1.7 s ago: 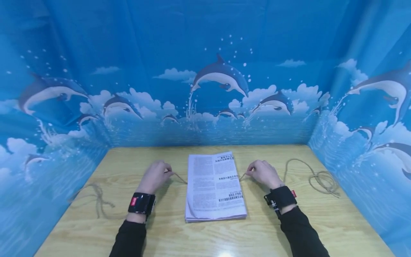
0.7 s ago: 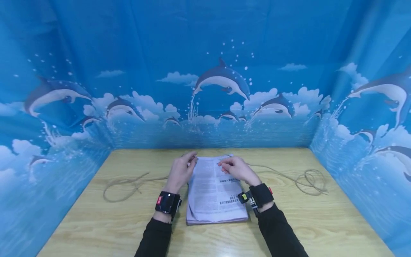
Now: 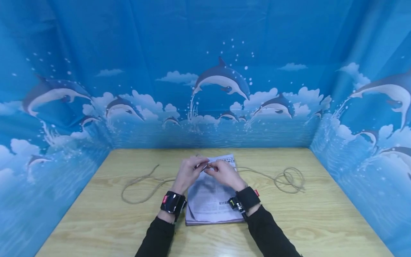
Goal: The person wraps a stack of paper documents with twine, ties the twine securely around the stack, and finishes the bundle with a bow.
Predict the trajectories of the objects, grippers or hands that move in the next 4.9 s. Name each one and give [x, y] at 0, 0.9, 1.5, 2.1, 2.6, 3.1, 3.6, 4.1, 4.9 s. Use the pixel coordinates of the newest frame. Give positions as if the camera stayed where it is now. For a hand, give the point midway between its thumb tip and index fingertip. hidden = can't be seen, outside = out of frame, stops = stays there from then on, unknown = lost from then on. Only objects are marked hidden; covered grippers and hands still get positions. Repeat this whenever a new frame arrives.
long brown twine: [208, 167] [208, 169] [208, 173] [202, 174] [193, 177] [198, 174] [204, 168] [205, 167] [207, 173]
left hand: [207, 162] [203, 160] [207, 180] [185, 177] [116, 161] [181, 164] [200, 168] [184, 161] [167, 160]
right hand: [204, 171] [208, 169] [210, 165] [210, 165] [211, 165] [210, 163] [212, 163] [232, 155] [278, 148]

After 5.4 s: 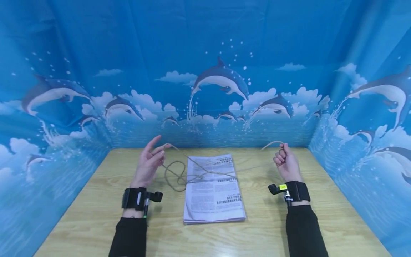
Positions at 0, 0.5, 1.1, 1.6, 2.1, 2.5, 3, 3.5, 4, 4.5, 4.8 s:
left hand: [159, 144] [166, 151] [175, 185] [167, 164] [153, 156] [127, 152] [163, 171] [181, 179] [179, 183] [134, 165] [149, 165]
right hand: [284, 146] [284, 156] [236, 177] [239, 178] [240, 178] [241, 178] [240, 178] [240, 179] [239, 178] stops

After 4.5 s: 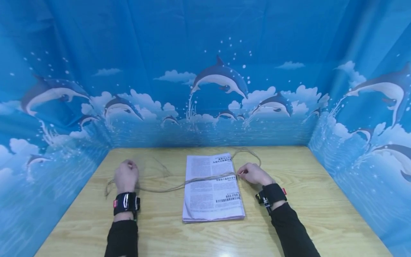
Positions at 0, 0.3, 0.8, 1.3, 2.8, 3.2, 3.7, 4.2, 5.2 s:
left hand: [134, 164] [149, 164] [188, 180] [183, 183] [193, 177] [195, 176] [198, 178] [200, 177] [196, 180]
right hand: [239, 175] [236, 176] [230, 174] [239, 180] [226, 174] [225, 173] [223, 175] [222, 176] [226, 182]

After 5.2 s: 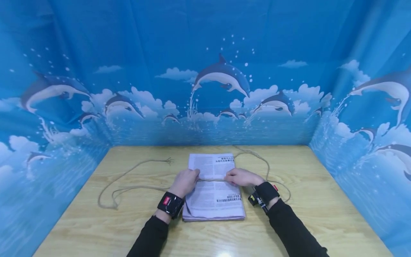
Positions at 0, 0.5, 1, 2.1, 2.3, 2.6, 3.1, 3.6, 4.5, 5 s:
long brown twine: [212, 180] [212, 178] [212, 178] [211, 177] [212, 174] [213, 171] [215, 170] [215, 174] [210, 175] [210, 176]
left hand: [197, 179] [197, 179] [198, 179] [211, 218] [204, 214] [197, 204] [185, 190] [179, 182] [182, 173] [183, 180]
right hand: [227, 181] [222, 174] [216, 171] [219, 168] [224, 167] [229, 168] [237, 173] [240, 182] [235, 174] [239, 176]

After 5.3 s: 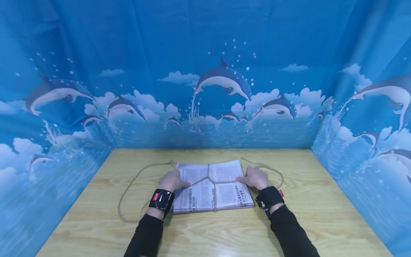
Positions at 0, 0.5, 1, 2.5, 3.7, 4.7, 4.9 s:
stack of folded newspapers: [212, 186] [213, 188] [213, 187] [213, 189] [216, 172] [218, 187] [214, 188]
long brown twine: [211, 181] [212, 182] [213, 180] [213, 182] [216, 170] [216, 186] [213, 187]
right hand: [241, 181] [240, 180] [240, 181] [239, 180] [252, 164] [250, 175] [249, 175]

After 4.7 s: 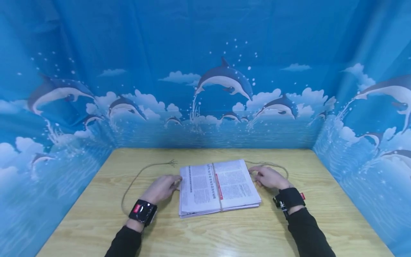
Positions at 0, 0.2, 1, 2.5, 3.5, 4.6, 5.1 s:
left hand: [180, 184] [179, 183] [178, 184] [161, 186] [181, 176] [175, 171] [171, 146]
right hand: [251, 175] [250, 175] [251, 175] [278, 170] [278, 151] [280, 146] [299, 137]

